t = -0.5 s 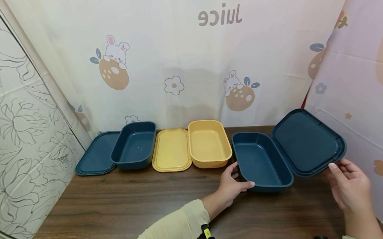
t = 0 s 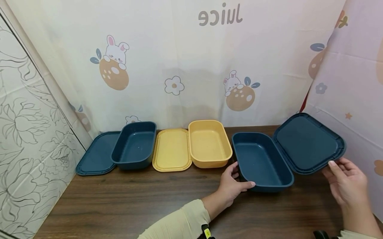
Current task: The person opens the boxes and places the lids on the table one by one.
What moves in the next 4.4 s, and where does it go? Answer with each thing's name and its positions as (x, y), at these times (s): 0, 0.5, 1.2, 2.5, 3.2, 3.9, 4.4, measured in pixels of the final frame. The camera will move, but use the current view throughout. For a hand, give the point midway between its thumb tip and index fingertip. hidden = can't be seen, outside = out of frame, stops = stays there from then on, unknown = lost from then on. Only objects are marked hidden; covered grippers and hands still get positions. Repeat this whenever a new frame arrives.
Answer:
dark teal plastic lid: (308, 144) (307, 145) (301, 144) hidden (295, 146) stops
dark teal plastic box: (263, 161) (263, 161) (263, 162) (262, 161) (262, 162) (260, 157) (257, 153)

